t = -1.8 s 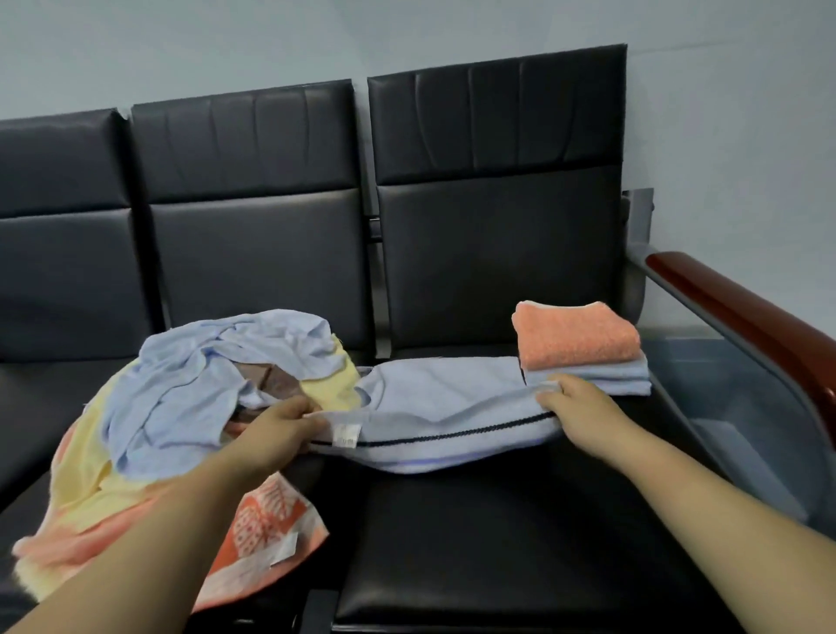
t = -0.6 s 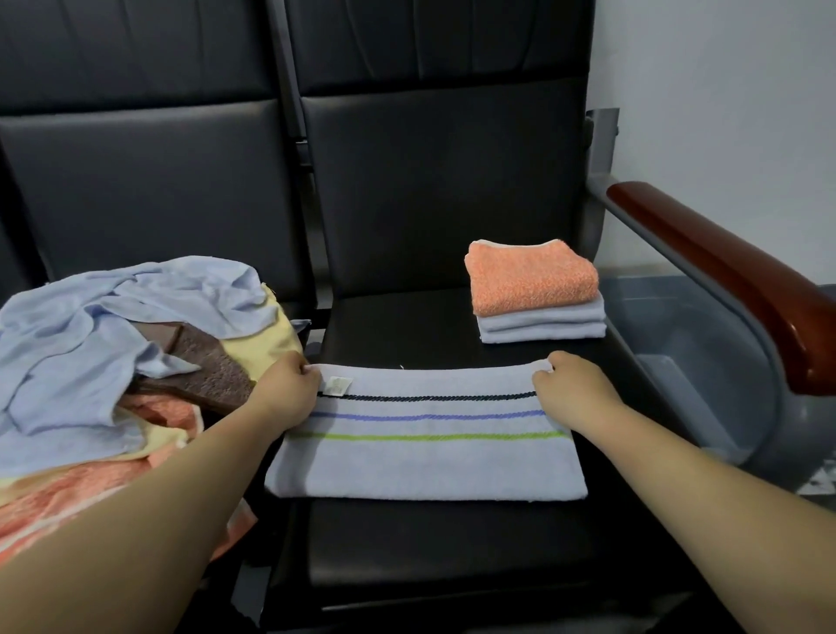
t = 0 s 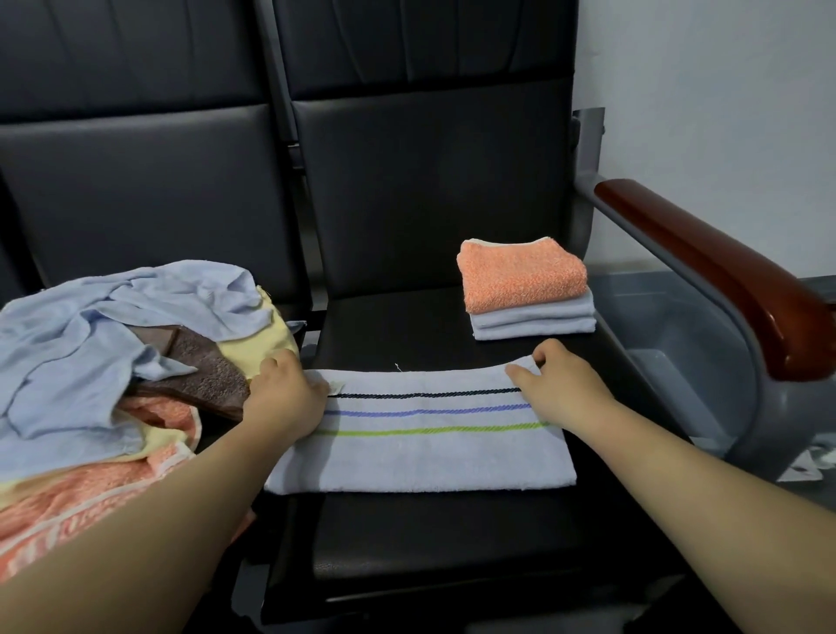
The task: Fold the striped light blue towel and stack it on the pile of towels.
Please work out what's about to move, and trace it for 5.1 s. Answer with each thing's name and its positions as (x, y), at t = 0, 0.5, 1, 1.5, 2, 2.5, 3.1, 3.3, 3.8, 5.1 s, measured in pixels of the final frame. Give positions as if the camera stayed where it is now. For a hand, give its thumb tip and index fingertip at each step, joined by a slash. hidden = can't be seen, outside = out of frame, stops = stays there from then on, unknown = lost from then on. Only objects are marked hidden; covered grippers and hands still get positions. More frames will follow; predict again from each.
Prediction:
striped light blue towel: (422, 429) (434, 425) (445, 415) (440, 407) (426, 389) (427, 446) (427, 421) (428, 422) (427, 405) (522, 254)
left hand: (319, 378)/(294, 373) (414, 416)/(390, 412) (403, 408)/(402, 381) (398, 506)/(426, 465) (375, 416)/(367, 417) (342, 406)/(350, 404) (356, 368)/(348, 369) (358, 372)/(339, 383) (372, 375)/(362, 381) (400, 353)/(385, 342)
right hand: (509, 362)/(533, 359) (485, 402)/(485, 408) (478, 438)/(493, 459) (458, 444)/(453, 456) (486, 438)/(505, 441) (479, 409)/(477, 405) (467, 375)/(474, 373) (463, 386)/(498, 404) (471, 391)/(478, 390) (469, 350)/(490, 345)

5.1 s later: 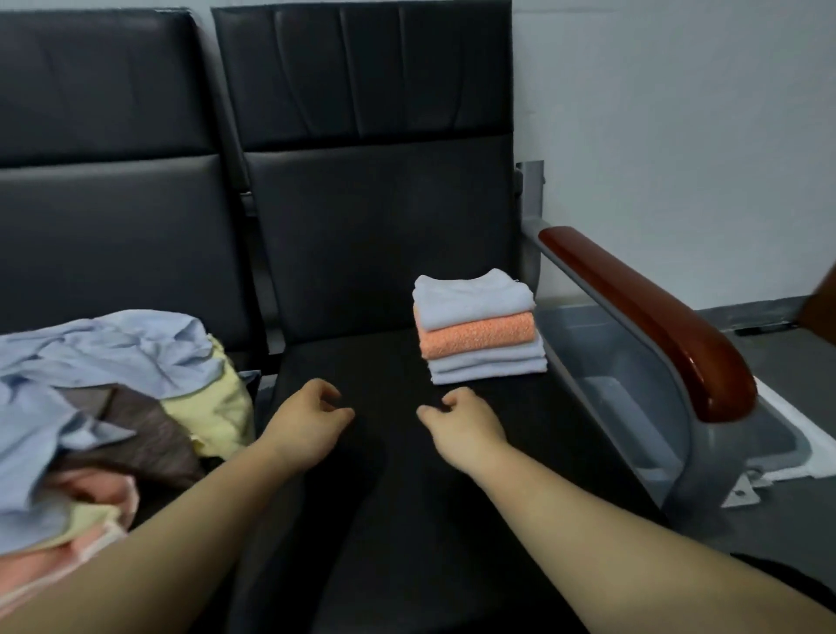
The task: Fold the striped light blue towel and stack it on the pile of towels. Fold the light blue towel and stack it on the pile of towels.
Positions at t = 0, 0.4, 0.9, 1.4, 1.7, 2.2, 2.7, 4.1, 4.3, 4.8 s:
plain light blue towel: (72, 379) (72, 379) outside (41, 388) (136, 403) (302, 409) (430, 431) (410, 458) (405, 457) (398, 468)
left hand: (354, 406)/(338, 395) (5, 430)/(2, 444) (23, 480)/outside (91, 409)/(88, 440) (97, 402)/(104, 431) (260, 368)/(262, 364) (410, 407)/(409, 424) (373, 423)/(348, 447) (358, 389)/(366, 404) (328, 437)/(313, 456)
right hand: (422, 401)/(445, 392) (134, 511)/(160, 489) (74, 567)/(103, 545) (83, 488)/(102, 461) (188, 388)/(187, 378) (335, 360)/(325, 366) (429, 357)/(411, 377) (402, 412)/(419, 425) (397, 403)/(423, 405) (403, 475)/(428, 462)

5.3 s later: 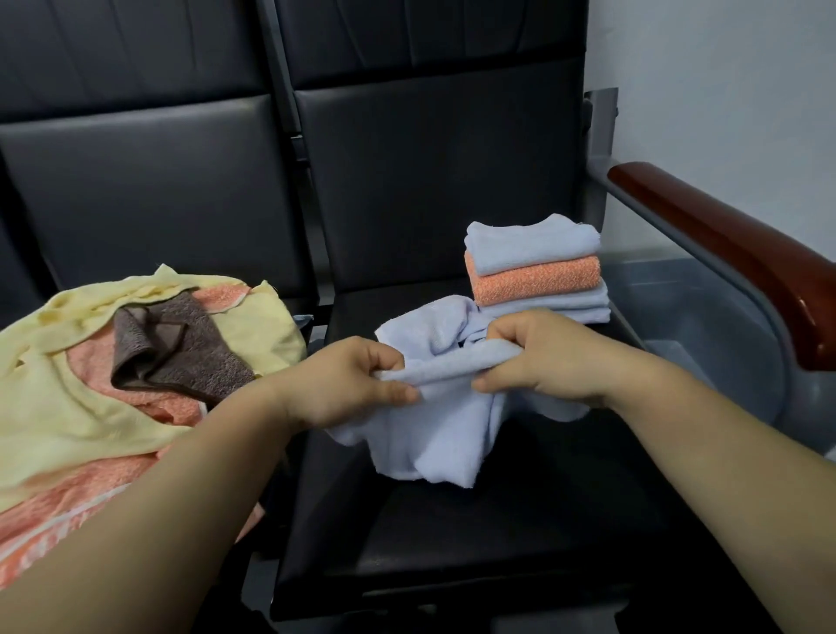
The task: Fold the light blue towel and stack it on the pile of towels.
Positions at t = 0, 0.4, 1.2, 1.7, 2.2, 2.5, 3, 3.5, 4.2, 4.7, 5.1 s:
plain light blue towel: (444, 396) (449, 392) (438, 361) (437, 352) (428, 345) (435, 387) (447, 380) (447, 377) (439, 370) (448, 381) (436, 378)
left hand: (424, 396)/(377, 394) (416, 394)/(384, 385) (403, 343)/(411, 335) (395, 335)/(401, 327) (375, 322)/(390, 315) (391, 411)/(378, 394) (386, 421)/(372, 404) (389, 423)/(385, 401) (376, 353)/(377, 347) (376, 398)/(363, 395) (381, 318)/(392, 319)
right hand: (471, 386)/(507, 370) (488, 395)/(522, 381) (468, 409)/(464, 387) (468, 386)/(456, 358) (465, 392)/(453, 362) (476, 364)/(488, 367) (482, 364)/(480, 366) (475, 361)/(486, 373) (479, 372)/(465, 345) (496, 362)/(490, 362) (482, 415)/(471, 377)

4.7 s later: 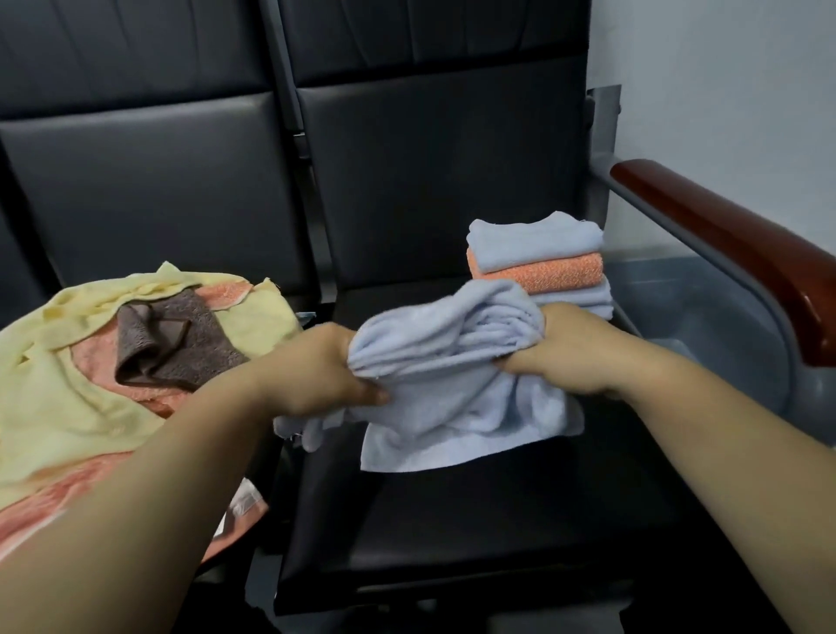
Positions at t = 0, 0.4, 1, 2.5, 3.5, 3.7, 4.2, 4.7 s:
plain light blue towel: (451, 376) (440, 373) (431, 311) (434, 449) (435, 440) stops
left hand: (379, 394)/(366, 390) (385, 313)/(396, 315) (326, 263)/(326, 265) (376, 459)/(362, 443) (322, 362)/(318, 349) (343, 373)/(339, 360) (342, 401)/(337, 399) (334, 379)/(332, 385)
right hand: (499, 357)/(493, 358) (486, 410)/(474, 373) (465, 255)/(470, 263) (505, 460)/(498, 440) (496, 390)/(498, 386) (495, 388)/(499, 382) (494, 374)/(505, 374) (493, 372)/(498, 372)

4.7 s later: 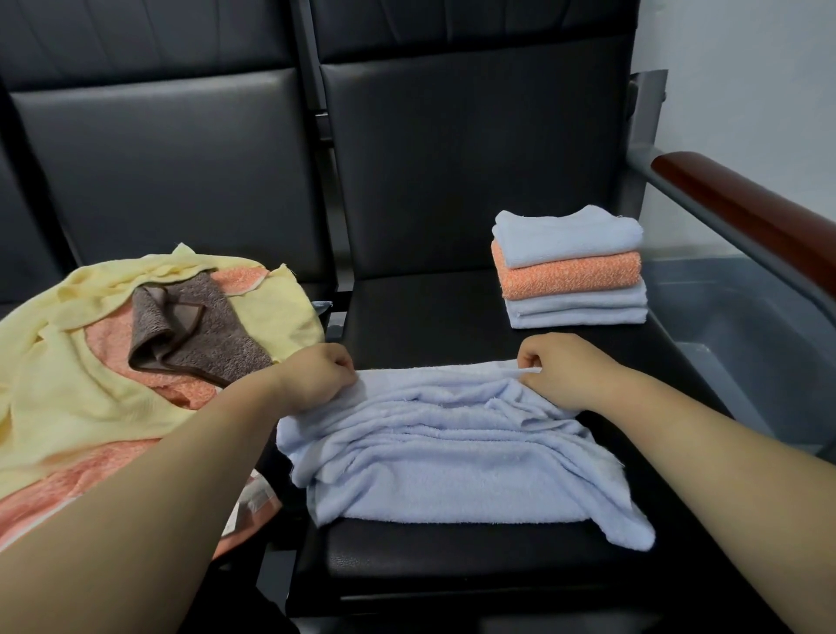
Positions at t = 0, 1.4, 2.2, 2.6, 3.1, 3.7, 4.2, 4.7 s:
plain light blue towel: (455, 444) (453, 441) (452, 442) (451, 441) (450, 437) (364, 211) (416, 363) (429, 465)
left hand: (351, 373)/(349, 379) (326, 384)/(327, 383) (325, 387)/(323, 386) (324, 385)/(312, 389) (306, 368)/(314, 371) (171, 117)/(179, 131) (255, 397)/(244, 409) (239, 469)/(247, 467)
right hand: (518, 374)/(523, 375) (538, 370)/(545, 361) (522, 361)/(552, 369) (536, 360)/(553, 370) (544, 350)/(547, 354) (534, 106)/(534, 100) (534, 375)/(556, 388) (548, 411)/(556, 416)

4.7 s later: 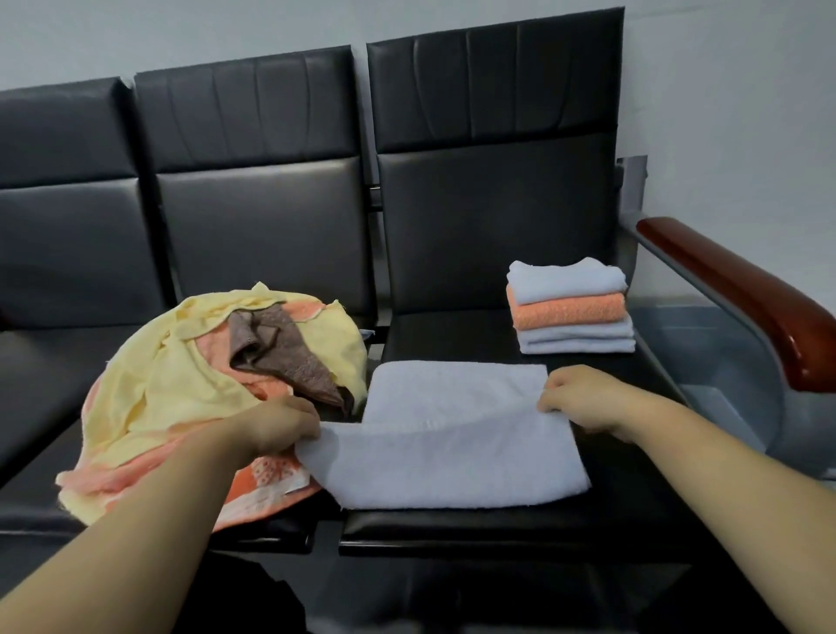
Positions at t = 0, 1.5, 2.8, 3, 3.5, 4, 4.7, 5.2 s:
plain light blue towel: (451, 442) (485, 407) (494, 399) (499, 404) (485, 410) (480, 398) (474, 428) (473, 406)
left hand: (313, 435)/(315, 438) (388, 346)/(389, 352) (470, 394)/(454, 383) (482, 397)/(463, 397) (462, 428)/(457, 404) (443, 438)/(445, 433) (407, 399)/(410, 392) (416, 354)/(412, 349)
right hand: (543, 406)/(548, 408) (583, 357)/(587, 366) (544, 388)/(544, 385) (554, 395)/(561, 411) (510, 430)/(520, 450) (486, 443)/(513, 459) (525, 411)/(519, 408) (511, 356)/(519, 347)

